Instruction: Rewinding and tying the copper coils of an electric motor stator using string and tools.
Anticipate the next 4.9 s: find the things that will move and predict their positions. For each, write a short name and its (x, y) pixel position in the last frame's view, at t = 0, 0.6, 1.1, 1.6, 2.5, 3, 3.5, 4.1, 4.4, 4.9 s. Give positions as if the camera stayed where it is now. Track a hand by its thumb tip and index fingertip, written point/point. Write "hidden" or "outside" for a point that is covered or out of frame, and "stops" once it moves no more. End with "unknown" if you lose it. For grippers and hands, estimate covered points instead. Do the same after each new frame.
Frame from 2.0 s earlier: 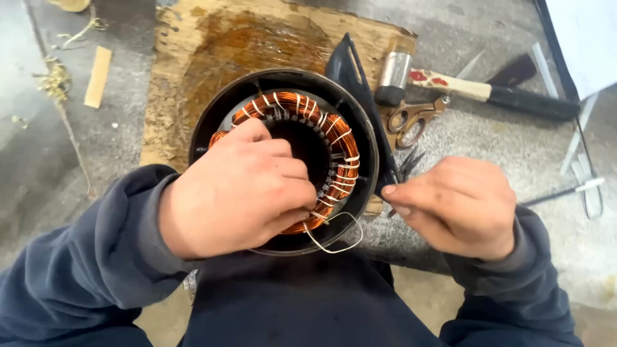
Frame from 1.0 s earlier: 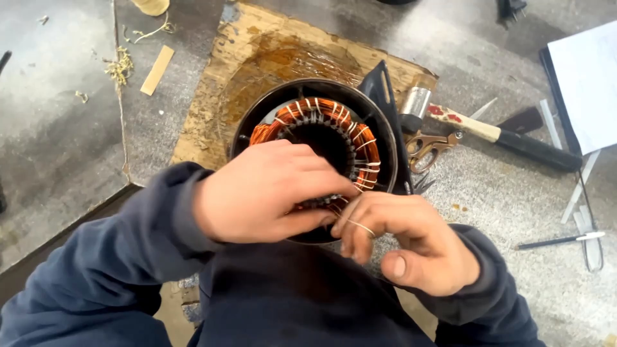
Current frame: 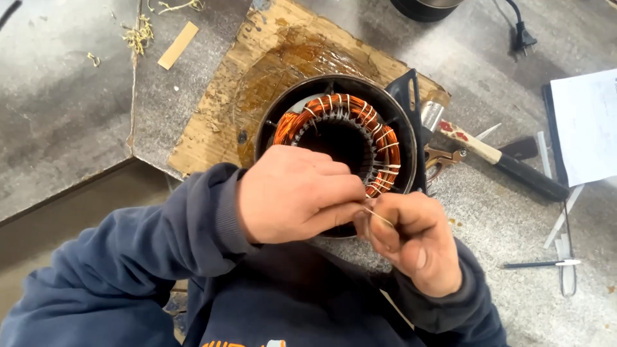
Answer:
white lacing string: (378, 216) (357, 240) (355, 246) (359, 245) hidden hidden hidden hidden hidden (385, 249)
motor stator with copper coils: (337, 154) (335, 151) (334, 155) (337, 155) (340, 147) (333, 149) (336, 149) (333, 152) (326, 150) (344, 140)
left hand: (360, 216)/(355, 202) (339, 226)/(337, 202) (338, 240)/(340, 203) (340, 234)/(337, 204) (354, 230)/(336, 214) (337, 218)/(335, 212) (354, 220)/(337, 210) (363, 222)/(328, 215) (344, 222)/(336, 218) (378, 263)/(357, 245)
right hand: (410, 250)/(391, 247) (427, 339)/(391, 281) (404, 316)/(390, 286) (400, 328)/(385, 298) (418, 251)/(398, 238) (373, 243)/(392, 233) (359, 227)/(381, 227) (356, 208)/(346, 159) (355, 202)/(334, 160) (357, 223)/(356, 192)

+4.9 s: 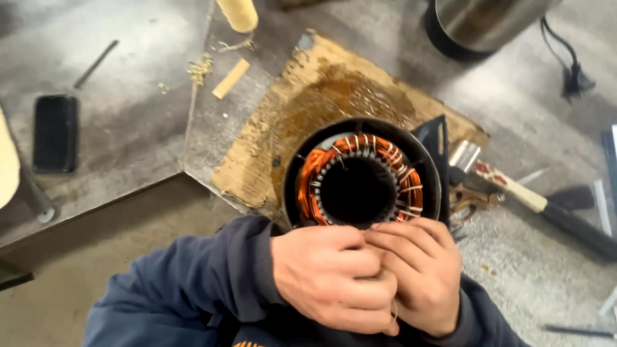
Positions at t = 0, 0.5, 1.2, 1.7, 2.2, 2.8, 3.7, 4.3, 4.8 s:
white lacing string: (394, 308) (356, 277) (361, 273) (342, 271) (341, 269) (349, 270) (347, 264) (352, 241) hidden
motor stator with copper coils: (359, 189) (341, 189) (339, 186) stops
left hand: (385, 325)/(364, 302) (342, 250)/(341, 236) (339, 245)/(342, 236) (331, 242)/(342, 220) (327, 242)/(339, 223) (325, 246)/(338, 231) (325, 247)/(339, 234) (326, 246)/(342, 232) (333, 252)/(344, 239)
right hand: (367, 276)/(367, 244) (342, 303)/(352, 284) (410, 285)/(408, 277) (355, 252)/(362, 240) (356, 246)/(345, 220) (350, 246)/(354, 212) (353, 260)/(366, 229) (357, 254)/(365, 270) (341, 204)/(334, 213)

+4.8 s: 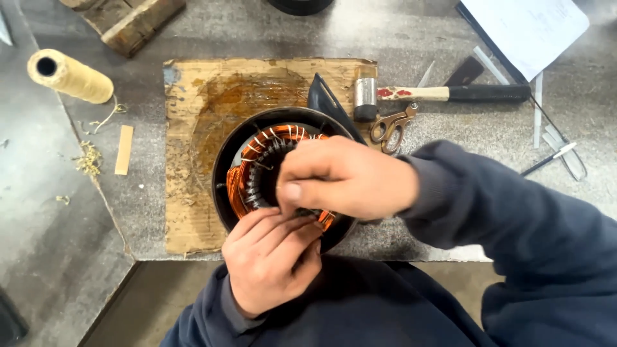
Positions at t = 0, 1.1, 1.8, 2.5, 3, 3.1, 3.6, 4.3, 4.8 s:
white lacing string: hidden hidden (353, 247) (338, 241) (341, 240) (342, 240) (345, 240) (293, 230) (308, 240)
motor stator with copper coils: (285, 179) (285, 179) (285, 179) (273, 197) (266, 189) (267, 190) (256, 196) (268, 184) (274, 185)
left hand: (314, 240)/(317, 224) (330, 234)/(313, 218) (340, 250)/(329, 236) (327, 243)/(308, 250) (349, 235)/(331, 235) (351, 243)/(336, 244) (310, 265)/(289, 227) (323, 251)/(288, 220) (317, 256)/(291, 227)
right hand: (289, 201)/(292, 209) (342, 187)/(326, 219) (486, 282)/(371, 262) (321, 228)/(272, 191) (325, 235)/(308, 220) (328, 239)/(312, 223) (322, 250)/(321, 243) (323, 269)/(340, 260) (341, 293)/(348, 277)

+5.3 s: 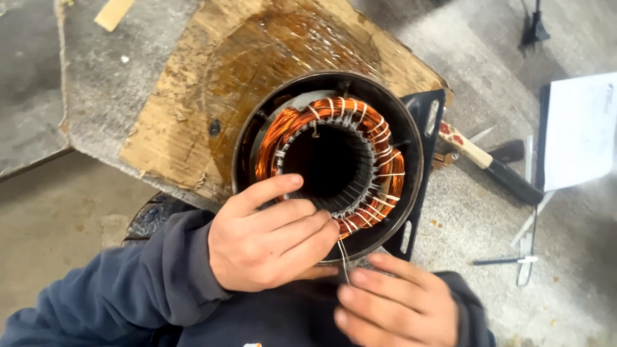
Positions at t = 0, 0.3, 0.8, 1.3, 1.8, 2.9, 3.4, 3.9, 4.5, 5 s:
white lacing string: (344, 262) (358, 285) (344, 293) (335, 301) (340, 296) (326, 281) (341, 245) (332, 231) hidden hidden
left hand: (334, 261)/(334, 224) (330, 249)/(329, 215) (329, 240)/(326, 209) (331, 241)/(330, 212) (331, 251)/(328, 217) (334, 257)/(328, 224) (329, 256)/(322, 223) (322, 256)/(316, 215) (309, 212)/(303, 214) (318, 216)/(325, 217)
right hand: (358, 323)/(353, 315) (390, 272)/(401, 255) (341, 233)/(354, 225) (347, 234)/(357, 227) (347, 244)/(344, 212) (349, 244)/(338, 220) (360, 270)/(359, 258) (336, 253)/(359, 230) (336, 274)/(323, 265) (355, 200)/(319, 205)

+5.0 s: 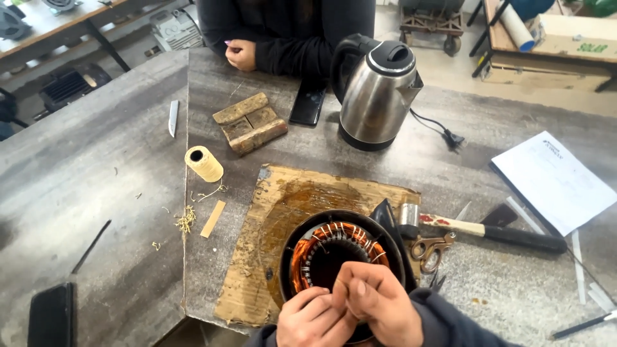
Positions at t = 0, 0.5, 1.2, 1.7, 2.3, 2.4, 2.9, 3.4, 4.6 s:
white lacing string: hidden hidden (382, 332) (393, 323) hidden hidden hidden (375, 306) (363, 339)
motor stator with copper coils: (337, 268) (337, 268) (337, 268) (333, 284) (329, 282) (328, 282) (330, 279) (329, 256) (314, 266)
left hand: (347, 312)/(351, 310) (374, 341)/(361, 315) (367, 340)/(364, 335) (385, 334)/(355, 338) outside outside outside/(381, 344) (354, 328)/(348, 298) (332, 314)/(327, 307)
right hand: (355, 282)/(342, 301) (422, 344)/outside (401, 342)/(400, 346) (361, 322)/(322, 262) (355, 318)/(336, 295) (359, 317)/(344, 302) (365, 318)/(361, 308) (356, 299)/(356, 286) (387, 318)/(374, 307)

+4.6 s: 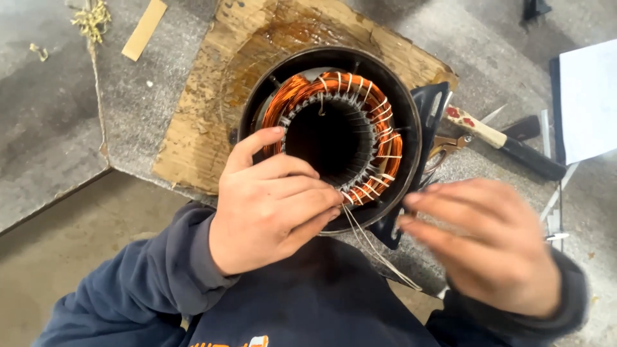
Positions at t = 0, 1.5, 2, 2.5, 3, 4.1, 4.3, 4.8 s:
white lacing string: (374, 249) (390, 236) (361, 209) (360, 221) (348, 227) (356, 247) (355, 249) (353, 234)
motor stator with copper coils: (330, 140) (314, 144) (310, 143) (310, 142) (321, 144) (335, 154) (338, 154) (329, 147)
left hand: (337, 208)/(334, 199) (322, 211)/(323, 202) (329, 211)/(323, 202) (331, 211)/(320, 210) (333, 209)/(319, 204) (355, 241)/(332, 200) (354, 245)/(329, 202) (347, 241)/(333, 199)
right hand: (409, 229)/(402, 217) (442, 283)/(436, 269) (354, 180)/(345, 192) (371, 168)/(352, 203) (388, 250)/(371, 263) (390, 338)/(373, 322) outside/(372, 331) outside/(372, 341)

